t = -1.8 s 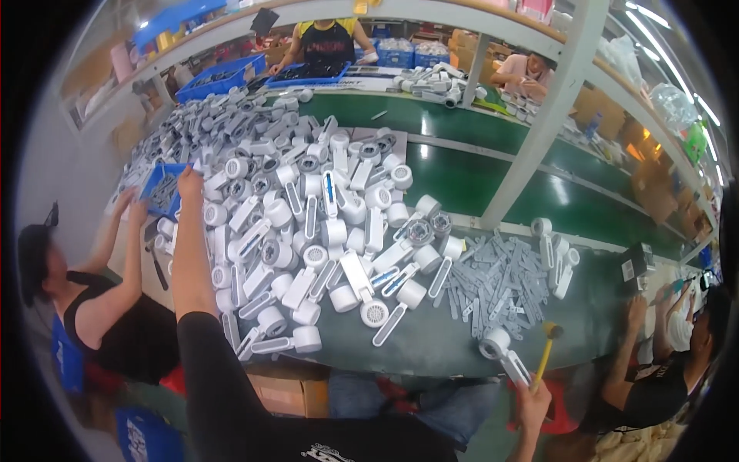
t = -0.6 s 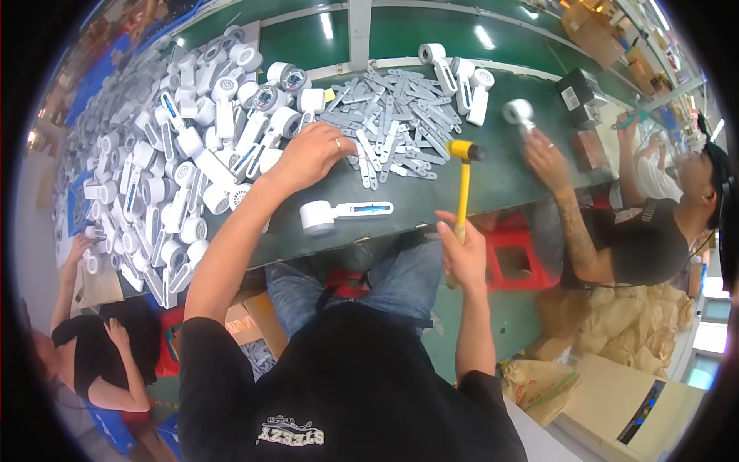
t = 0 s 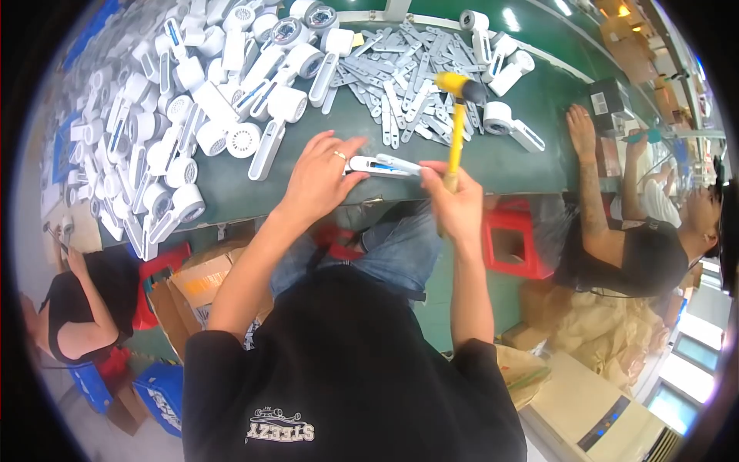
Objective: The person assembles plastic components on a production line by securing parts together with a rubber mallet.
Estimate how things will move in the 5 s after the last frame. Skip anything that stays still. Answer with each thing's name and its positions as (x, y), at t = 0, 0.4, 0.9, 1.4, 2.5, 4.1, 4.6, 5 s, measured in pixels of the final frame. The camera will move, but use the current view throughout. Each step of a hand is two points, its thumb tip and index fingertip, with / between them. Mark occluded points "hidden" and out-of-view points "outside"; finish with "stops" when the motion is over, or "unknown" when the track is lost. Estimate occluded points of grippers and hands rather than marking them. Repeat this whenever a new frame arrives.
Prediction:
yellow rubber mallet: (457, 136) (403, 137) (422, 134) (455, 171) (419, 206) (526, 191) (433, 139) (412, 138)
white handheld fan: (360, 165) (361, 167) (364, 163) (370, 164) (364, 163) (85, 114) hidden hidden
white handheld fan: (512, 126) (512, 126) (512, 126) (512, 126) (512, 126) (467, 179) (372, 162) (376, 164)
gray plastic cover strip: (400, 163) (383, 168) (385, 166) (393, 168) (385, 165) hidden hidden hidden
left hand: (363, 177)/(363, 140) (365, 175)/(363, 152) (365, 177)/(362, 164) (365, 173)/(378, 167) (366, 169)/(377, 138) (73, 113)/(77, 108) (119, 48)/(124, 34) (368, 182)/(376, 154)
right hand: (422, 170)/(422, 165) (398, 170)/(402, 168) (402, 163)/(397, 164) (448, 208)/(445, 185) (414, 253)/(421, 220) (492, 210)/(503, 204) (422, 184)/(430, 174) (394, 180)/(402, 166)

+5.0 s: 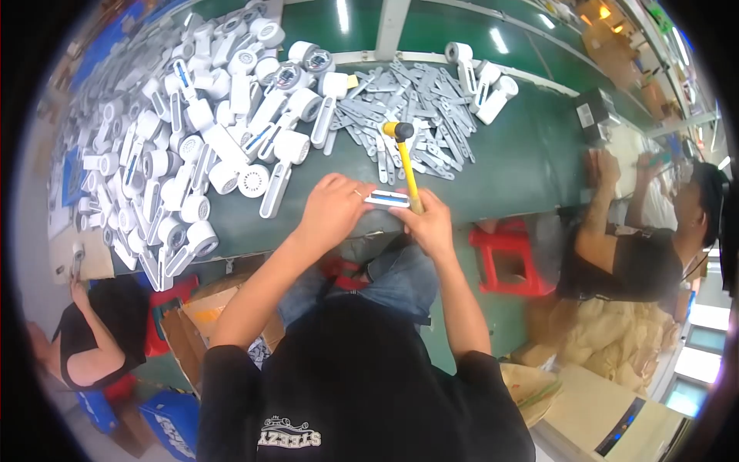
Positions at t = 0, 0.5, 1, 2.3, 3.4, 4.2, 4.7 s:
yellow rubber mallet: (408, 171) (453, 168) (457, 167) (388, 166) (412, 169) (423, 228) (441, 227)
white handheld fan: (375, 198) (362, 198) (362, 198) (363, 197) (374, 197) (375, 198) (348, 200)
gray plastic cover strip: hidden hidden hidden (380, 198) (387, 199) (390, 197) (349, 228)
left hand: (369, 214)/(375, 188) (352, 172)/(351, 148) (336, 139)/(337, 133) (365, 206)/(363, 192) (373, 206)/(385, 197) (374, 201)/(384, 195) (335, 209)/(357, 211)
right hand: (392, 211)/(399, 197) (427, 198)/(431, 180) (430, 191)/(430, 180) (391, 200)/(390, 195) (391, 196)/(389, 195) (424, 268)/(431, 240) (438, 258)/(440, 234)

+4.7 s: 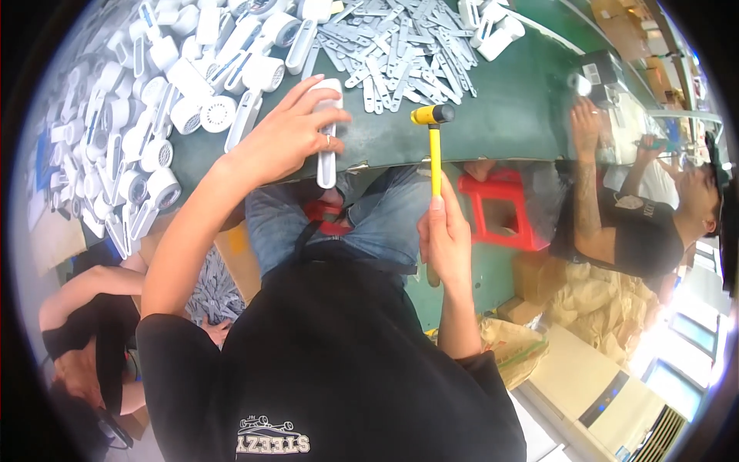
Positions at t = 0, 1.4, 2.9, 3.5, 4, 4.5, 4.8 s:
yellow rubber mallet: (435, 164) (329, 156) (533, 192) (433, 124) (480, 159) (421, 152) (429, 115)
white handheld fan: (327, 131) (324, 113) (65, 104) hidden hidden hidden hidden
white handheld fan: hidden (507, 55) (481, 175) (342, 137) stops
gray plastic cover strip: (328, 164) (296, 138) hidden hidden hidden hidden hidden
gray plastic cover strip: hidden hidden hidden hidden hidden (354, 171) (377, 138)
left hand: (311, 143)/(337, 144) (302, 148)/(276, 109) (69, 105)/(63, 107) (308, 64)/(312, 50) (301, 39)/(296, 41) (365, 179)/(364, 160) (343, 149)/(336, 102)
right hand: (433, 200)/(435, 173) (352, 205)/(351, 161) (501, 212)/(505, 204) (412, 155)/(415, 127) (448, 181)/(446, 168) (380, 185)/(376, 182) (401, 148)/(397, 140)

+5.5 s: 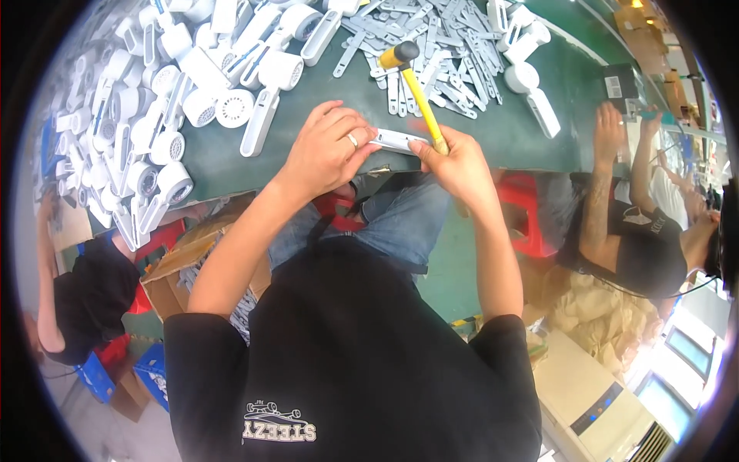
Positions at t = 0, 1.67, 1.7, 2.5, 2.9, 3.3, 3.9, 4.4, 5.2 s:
yellow rubber mallet: (424, 109) (463, 186) (456, 182) (473, 180) (407, 148) (402, 138) (371, 151) (563, 119) (511, 138)
white handheld fan: (372, 137) hidden hidden (349, 114) (347, 108) (348, 108) (351, 103) (108, 92) hidden
white handheld fan: (532, 96) (532, 96) (532, 96) (532, 96) (532, 96) (532, 96) (532, 96) (529, 104) (437, 132)
gray plastic cover strip: (396, 140) hidden hidden (334, 137) (330, 118) (331, 119) (326, 122) hidden hidden
right hand: (413, 149)/(409, 138) (449, 226)/(463, 189) (447, 224)/(462, 188) (451, 235)/(451, 202) (411, 216)/(414, 175) (403, 203)/(406, 165) (387, 199)/(387, 165) (541, 136)/(553, 126) (486, 167)/(478, 162)

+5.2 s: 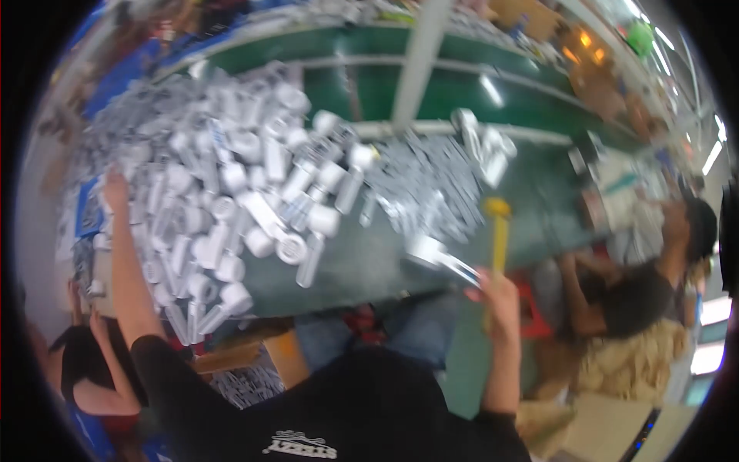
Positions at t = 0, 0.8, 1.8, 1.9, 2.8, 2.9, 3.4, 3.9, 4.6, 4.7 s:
yellow rubber mallet: (499, 248) (466, 244) (437, 233) (431, 237) (442, 238) (450, 246) (458, 295) (467, 298) (432, 289) (420, 284)
white handheld fan: (442, 259) (392, 263) (391, 263) (393, 263) (405, 264) (404, 264) (407, 263) (408, 262) (381, 254) (380, 253)
gray plastic cover strip: (368, 208) hidden (411, 262) (410, 263) (421, 266) (423, 267) (424, 266) (425, 265) (367, 263) (368, 263)
left hand: (119, 170)/(115, 157) (367, 211)/(355, 212) (400, 275)/(399, 244) (400, 271)/(398, 242) (403, 269)/(417, 262) (401, 270)/(415, 264) (406, 267)/(416, 263) (407, 268)/(416, 261) (360, 281)/(364, 263) (358, 282)/(362, 267)
right hand: (483, 277)/(477, 274) (448, 275)/(447, 262) (428, 267)/(424, 263) (428, 267)/(425, 262) (427, 265)/(425, 263) (443, 280)/(442, 267) (457, 331)/(462, 306) (458, 334)/(465, 308) (442, 326)/(440, 302) (431, 325)/(431, 297)

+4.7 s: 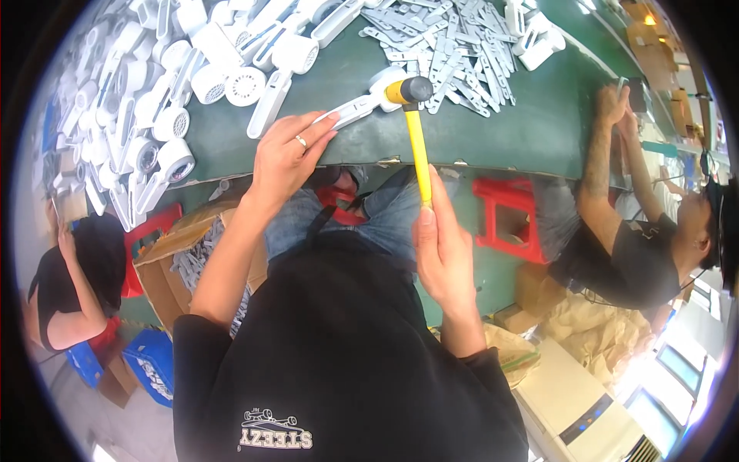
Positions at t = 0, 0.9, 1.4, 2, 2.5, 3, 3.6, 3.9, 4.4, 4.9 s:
yellow rubber mallet: (418, 150) (562, 69) (584, 101) (474, 161) (408, 119) (516, 137) (498, 134) (510, 140) (480, 105) (533, 146)
white handheld fan: (367, 102) (365, 107) (297, 46) (58, 100) hidden hidden hidden hidden hidden hidden
white handheld fan: (543, 49) (547, 49) (553, 91) (445, 156) (379, 127) (405, 136) (405, 136) (394, 134) (391, 126) (384, 126)
gray plastic cover strip: hidden hidden hidden hidden hidden hidden (436, 159) (445, 148) (419, 129) (461, 147)
left hand: (330, 137)/(337, 115) (328, 136)/(332, 112) (252, 103)/(242, 83) (75, 82)/(69, 78) (161, 36)/(176, 8) (387, 72)/(390, 51) (400, 147)/(422, 140) (395, 147)/(403, 115) (392, 146)/(407, 102) (368, 121)/(364, 101)
right hand: (423, 212)/(429, 172) (539, 60)/(538, 76) (548, 126)/(555, 119) (460, 200)/(476, 186) (421, 159)/(430, 136) (478, 163)/(487, 150) (463, 162)/(451, 149) (461, 159)/(458, 157) (444, 136)/(442, 137) (486, 161)/(477, 153)

